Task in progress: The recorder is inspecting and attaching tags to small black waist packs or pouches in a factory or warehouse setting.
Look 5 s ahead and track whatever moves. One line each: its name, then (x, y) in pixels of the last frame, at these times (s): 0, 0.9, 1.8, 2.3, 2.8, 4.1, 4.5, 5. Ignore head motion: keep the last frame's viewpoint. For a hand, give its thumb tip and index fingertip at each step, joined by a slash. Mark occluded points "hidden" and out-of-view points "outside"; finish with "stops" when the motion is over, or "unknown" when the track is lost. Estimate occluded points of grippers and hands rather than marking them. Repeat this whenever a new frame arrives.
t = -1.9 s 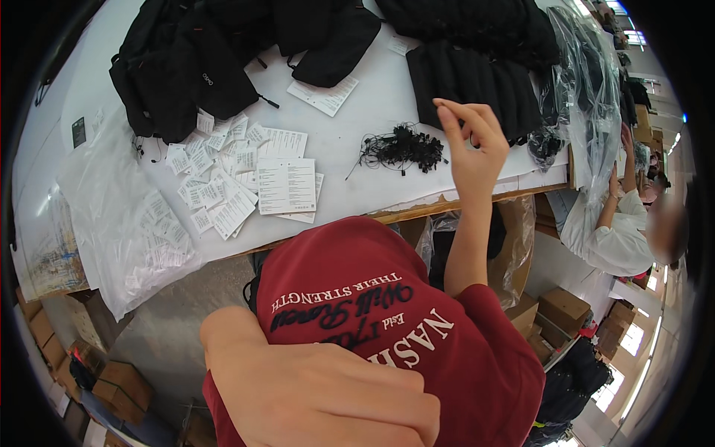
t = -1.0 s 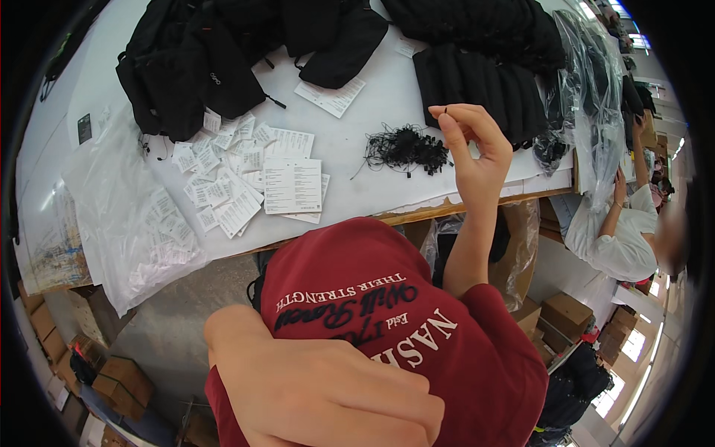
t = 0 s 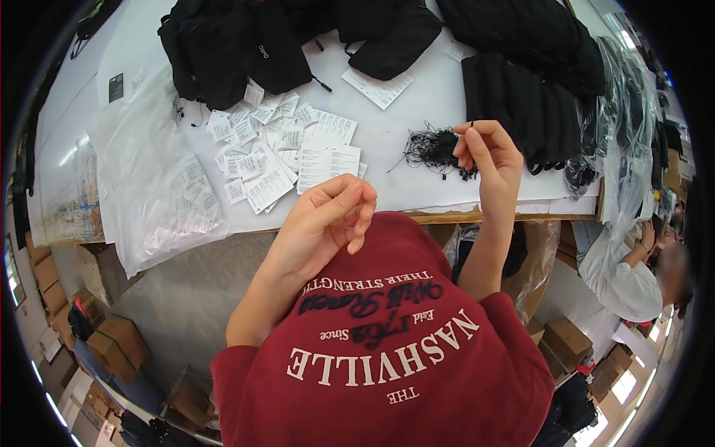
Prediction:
black zippered pouch: (276, 47) (276, 47) (276, 47) (276, 47) (276, 47) (288, 111) (290, 115) (293, 117)
black and white hang tag set: (328, 167) (332, 171) (334, 190) (337, 191) (366, 205) (323, 180) (329, 170) (344, 156)
black string tag fastener: (470, 124) (398, 163) (361, 170) (357, 177) (360, 183) (315, 152) (319, 159) (323, 165)
left hand: (351, 179)/(372, 198) (329, 176)/(300, 164) (351, 182)/(347, 170) (345, 185)/(344, 175) (352, 180)/(352, 179) (302, 159)/(301, 150) (287, 160)/(283, 158) (310, 169)/(311, 164)
right hand: (467, 130)/(457, 133) (408, 159)/(405, 168) (369, 179)/(373, 180) (365, 177)/(368, 170) (364, 182)/(366, 179) (324, 161)/(321, 158) (335, 152)/(337, 147) (366, 164)/(365, 155)

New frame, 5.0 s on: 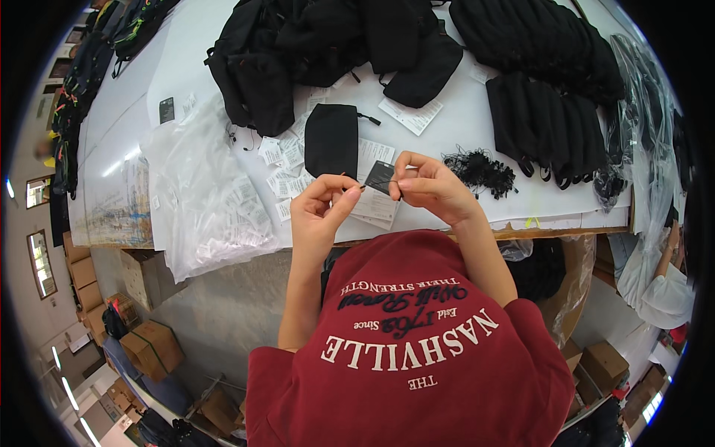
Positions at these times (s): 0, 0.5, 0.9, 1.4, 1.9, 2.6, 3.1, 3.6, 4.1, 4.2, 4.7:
black zippered pouch: (332, 141) (332, 141) (332, 141) (332, 141) (332, 141) (332, 141) (332, 141) (341, 148) (391, 198) (385, 195) (366, 221)
black and white hang tag set: (382, 179) (405, 201) (399, 211) (396, 207) (396, 207) (395, 210) (394, 195) (416, 217) hidden hidden hidden
black string tag fastener: (364, 187) (379, 192) (383, 194) (380, 192) (379, 193) (382, 193) (362, 191) (377, 230) hidden hidden hidden
left hand: (353, 190)/(353, 186) (359, 192)/(358, 189) (379, 201)/(375, 203) (377, 199)/(373, 201) (373, 198)/(372, 200) (381, 200)/(376, 204) (361, 195)/(357, 197) (371, 233)/(365, 231) (355, 199)/(362, 178) (349, 203)/(356, 186) (376, 218)/(378, 206)
right hand: (401, 185)/(400, 177) (392, 184)/(389, 184) (391, 187)/(383, 185) (386, 188)/(383, 183) (386, 191)/(382, 181) (385, 193)/(385, 183) (413, 159)/(411, 153) (363, 156)/(354, 170) (404, 213)/(419, 214) (407, 210)/(422, 210) (416, 202)/(429, 199)

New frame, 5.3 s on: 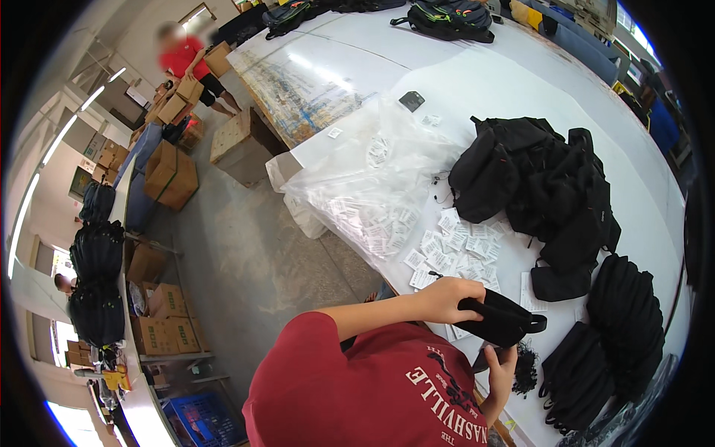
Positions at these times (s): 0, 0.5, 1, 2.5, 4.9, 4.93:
black zippered pouch: (496, 317) (484, 276) (454, 268) (448, 329) (419, 373) (418, 373)
black and white hang tag set: (485, 359) (519, 322) (549, 282) (533, 237) hidden hidden
left hand: (476, 318)/(475, 304) (478, 282)/(476, 269) (441, 272)/(437, 256) (438, 333)/(436, 318) (395, 386)/(405, 372) (395, 387)/(406, 372)
right hand: (486, 349)/(500, 328) (544, 331)/(545, 318) (559, 283)/(550, 269) (530, 242)/(526, 254) (428, 355)/(428, 346) (427, 356)/(428, 348)

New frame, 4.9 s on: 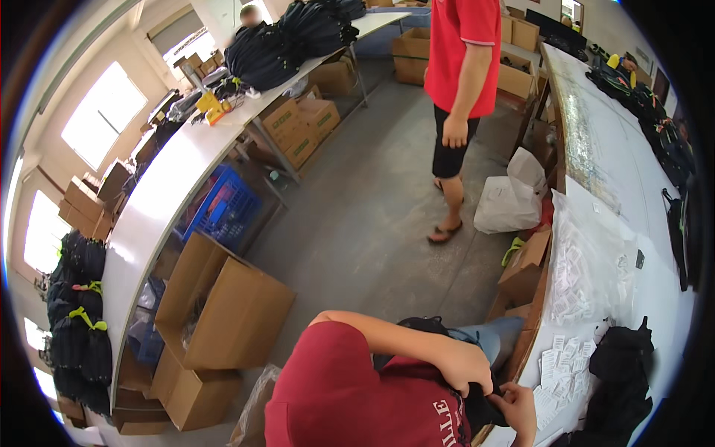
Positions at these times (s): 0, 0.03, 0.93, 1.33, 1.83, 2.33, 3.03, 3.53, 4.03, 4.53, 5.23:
black zippered pouch: (483, 407) (483, 407) (511, 423) (523, 429) (537, 395) (538, 387) (518, 420) (526, 415) (524, 405) (508, 422) hidden
small white barcode label: hidden hidden (561, 339) (561, 400) hidden hidden hidden hidden hidden hidden hidden
left hand: (462, 398)/(478, 396) (461, 398)/(478, 396) (556, 344)/(566, 332) (556, 405)/(565, 400) (534, 382)/(534, 398) (535, 382)/(538, 381) (519, 415)/(518, 417) (526, 398)/(519, 413) (540, 385)/(535, 398) (516, 388)/(531, 388) (541, 370)/(554, 362)

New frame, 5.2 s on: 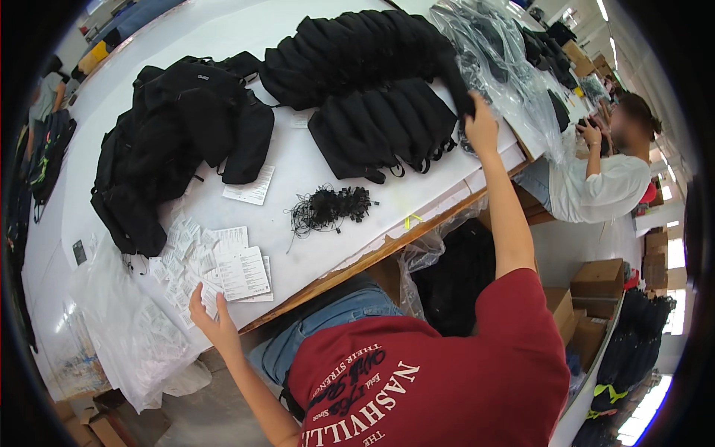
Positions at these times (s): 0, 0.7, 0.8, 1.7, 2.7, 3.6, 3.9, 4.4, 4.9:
black zippered pouch: hidden hidden hidden hidden (154, 170) (168, 183) (199, 214) (180, 222) (180, 222)
black and white hang tag set: (242, 273) (229, 278) (216, 292) (248, 330) (227, 309) (219, 224) (235, 257) (213, 257) (214, 257)
black string tag fastener: hidden (293, 241) (291, 246) (261, 310) (249, 299) (229, 215) (244, 245) (218, 249) (222, 256)
left hand: (218, 296)/(201, 286) (225, 286)/(215, 284) (218, 294)/(209, 288) (263, 312)/(249, 309) (204, 266)/(202, 260) (202, 215)/(197, 212) (234, 253)/(235, 240) (192, 266)/(190, 264) (221, 264)/(217, 261)
right hand: (469, 113)/(472, 90) (305, 237)/(301, 233) (296, 247)/(293, 242) (266, 308)/(264, 301) (251, 305)/(255, 305) (237, 225)/(239, 224) (246, 247)/(243, 240) (233, 249)/(234, 240) (228, 250)/(224, 241)

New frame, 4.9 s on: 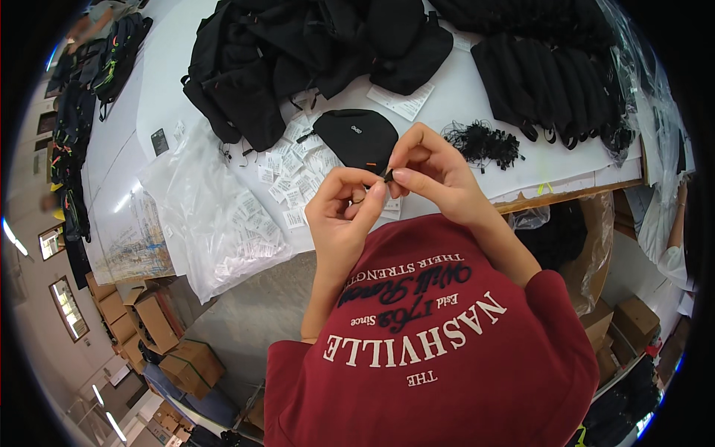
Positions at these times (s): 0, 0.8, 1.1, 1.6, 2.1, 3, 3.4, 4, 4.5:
black zippered pouch: (357, 137) (357, 137) (357, 137) (369, 151) (387, 127) (381, 180) (373, 197) (381, 214) (376, 223)
left hand: (380, 185)/(375, 180) (376, 184)/(371, 182) (383, 186)/(379, 185) (434, 231)/(432, 224) outside/(525, 446) (379, 206)/(385, 183) (384, 215)/(389, 204) (388, 234)/(391, 213) (375, 251)/(384, 231)
right hand: (398, 175)/(394, 163) (399, 176)/(393, 155) (399, 182)/(395, 163) (367, 184)/(358, 160) (407, 130)/(407, 120) (419, 182)/(416, 172) (415, 192)/(413, 183) (406, 202)/(402, 193) (395, 184)/(382, 173)

